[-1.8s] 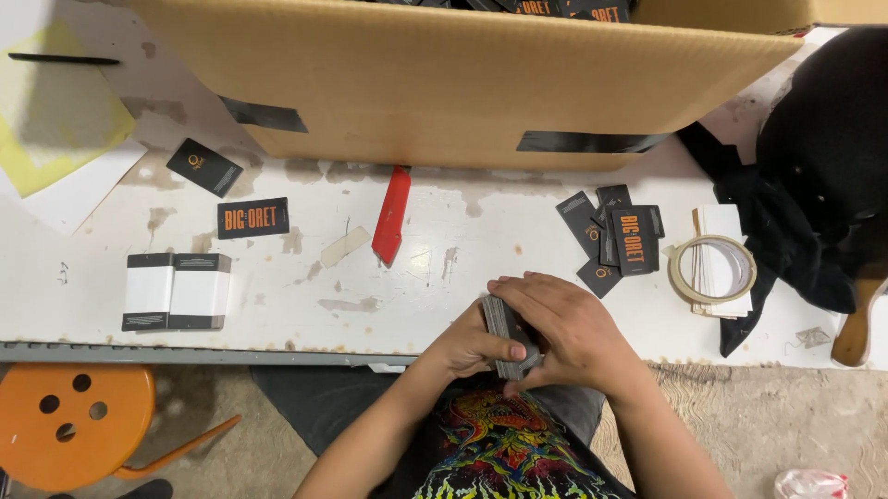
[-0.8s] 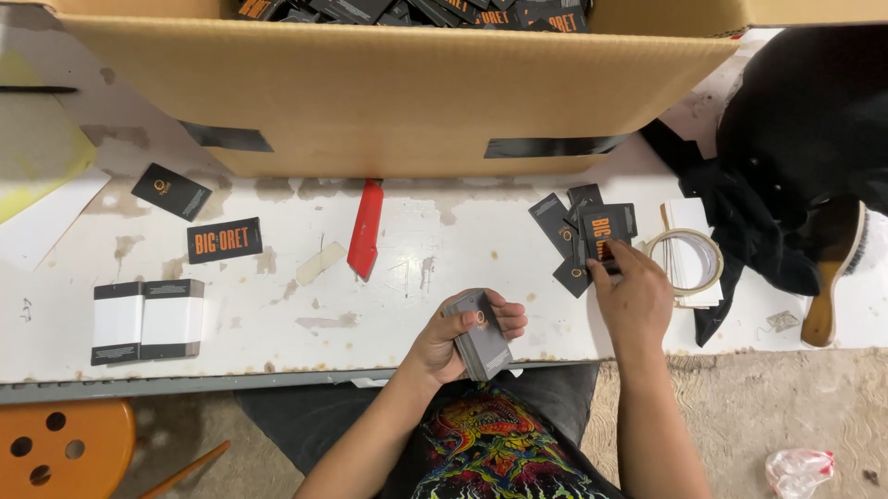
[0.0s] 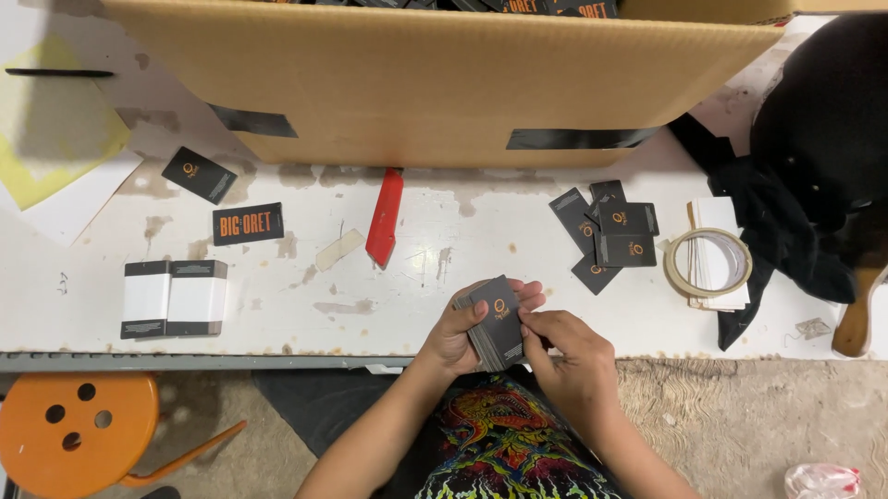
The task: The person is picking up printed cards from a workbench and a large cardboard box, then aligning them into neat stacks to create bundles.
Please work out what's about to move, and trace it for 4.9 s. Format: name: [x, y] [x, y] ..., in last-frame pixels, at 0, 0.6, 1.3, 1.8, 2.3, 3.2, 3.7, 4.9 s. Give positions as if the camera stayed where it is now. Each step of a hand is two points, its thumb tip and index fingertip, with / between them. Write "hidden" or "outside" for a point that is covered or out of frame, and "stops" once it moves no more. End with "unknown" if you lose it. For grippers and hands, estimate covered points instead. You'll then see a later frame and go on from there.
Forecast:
thick stack of black printed cards: [493, 324] [494, 340] [500, 326] [499, 324] [500, 316] [494, 321] [493, 313] [505, 311]
black card with orange logo: [627, 218] [627, 218] [627, 218] [616, 229] [568, 278] hidden hidden hidden
black card with orange logo: [624, 249] [624, 249] [624, 249] [624, 249] [624, 249] [613, 249] [605, 261] hidden
left hand: [486, 308]/[519, 287] [504, 323]/[520, 304] [516, 342]/[533, 311] [511, 334]/[535, 311] [514, 324]/[530, 291] [505, 329]/[527, 296] [500, 312]/[528, 290] [522, 312]/[528, 295]
right hand: [528, 330]/[521, 317] [494, 374]/[486, 273] [511, 417]/[515, 245] [641, 248]/[627, 205] [559, 313]/[571, 283] [628, 262]/[629, 240] [619, 278]/[620, 240] [493, 356]/[490, 272]

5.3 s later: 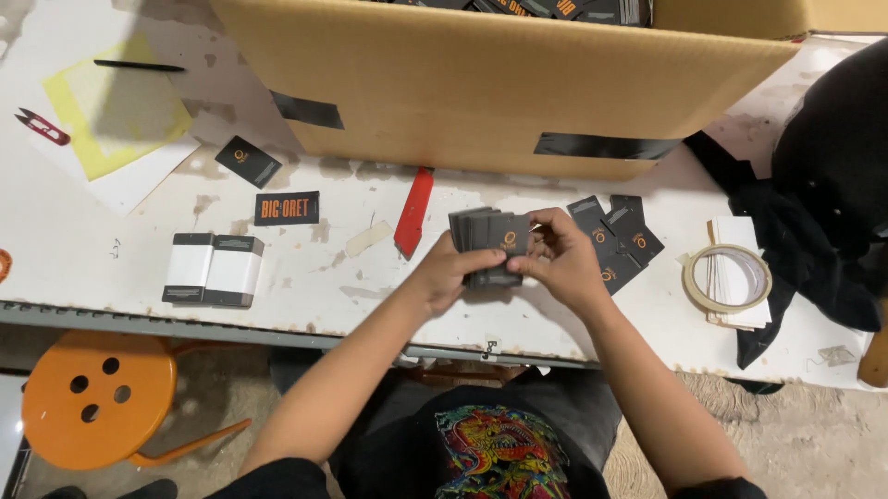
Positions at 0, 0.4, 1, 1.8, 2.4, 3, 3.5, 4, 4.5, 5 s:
thick stack of black printed cards: [488, 247] [483, 222] [485, 213] [481, 214] [482, 220] [474, 204] [475, 207] [486, 227] [482, 212] [475, 214]
small stack of black printed cards: hidden hidden hidden hidden hidden hidden [549, 186] [537, 189] [545, 197] [513, 219]
left hand: [511, 264]/[514, 240] [493, 236]/[493, 216] [499, 233]/[495, 205] [498, 234]/[487, 203] [500, 240]/[497, 211] [496, 213]/[483, 189] [496, 205]/[496, 211] [500, 217]/[519, 232] [481, 198]/[504, 207] [505, 222]/[504, 202]
right hand: [509, 266]/[526, 224] [507, 240]/[518, 217] [491, 239]/[507, 216] [500, 240]/[523, 183] [496, 216]/[510, 216] [509, 220]/[508, 194] [522, 215]/[562, 155] [514, 204]/[557, 161] [496, 242]/[541, 183] [515, 212]/[507, 206]

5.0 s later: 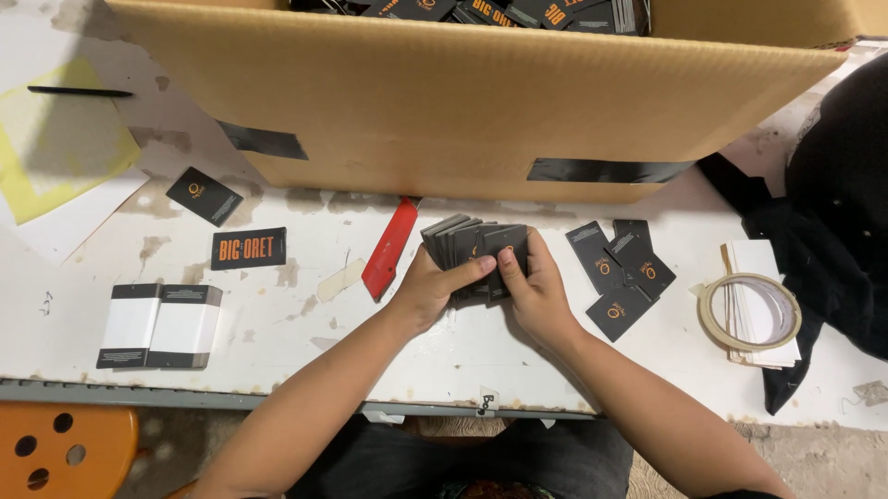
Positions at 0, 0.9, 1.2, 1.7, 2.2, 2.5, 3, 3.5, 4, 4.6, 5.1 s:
thick stack of black printed cards: [462, 254] [473, 263] [481, 274] [468, 254] [454, 246] [453, 245] [460, 250] [460, 252] [457, 245] [470, 254] [456, 242]
small stack of black printed cards: [506, 256] [539, 239] [562, 229] [534, 235] [537, 242] [577, 236] [523, 245] [508, 249] [559, 235] [531, 245] [556, 242]
left hand: [497, 264]/[495, 238] [498, 272]/[496, 252] [499, 287]/[504, 266] [501, 249]/[500, 230] [470, 240]/[461, 225] [475, 244]/[463, 221] [495, 248]/[488, 224] [498, 258]/[492, 243] [482, 255]/[474, 228] [498, 251]/[502, 231] [469, 243]/[465, 220]
right hand: [508, 249]/[499, 241] [486, 303]/[574, 183] [537, 234]/[574, 184] [469, 299]/[573, 183] [471, 292]/[568, 199] [588, 220]/[573, 212] [522, 224]/[516, 223] [509, 231]/[498, 235] [563, 219]/[564, 213] [477, 293]/[548, 183] [502, 276]/[570, 183]

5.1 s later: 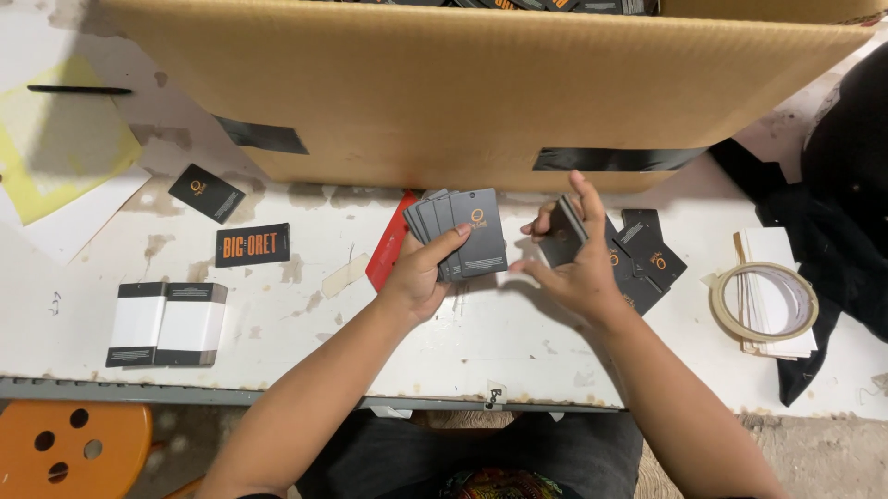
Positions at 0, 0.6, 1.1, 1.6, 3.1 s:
small stack of black printed cards: [562, 233] [582, 211] [517, 241] [526, 239] [519, 228]
left hand: [472, 235]/[468, 211] [477, 233]/[473, 211] [490, 243]/[484, 218] [492, 247]/[485, 222] [477, 231]/[497, 230]
right hand: [507, 269]/[577, 172] [582, 194]/[577, 188] [520, 224]/[516, 221] [528, 218]/[517, 218] [458, 286]/[526, 163]

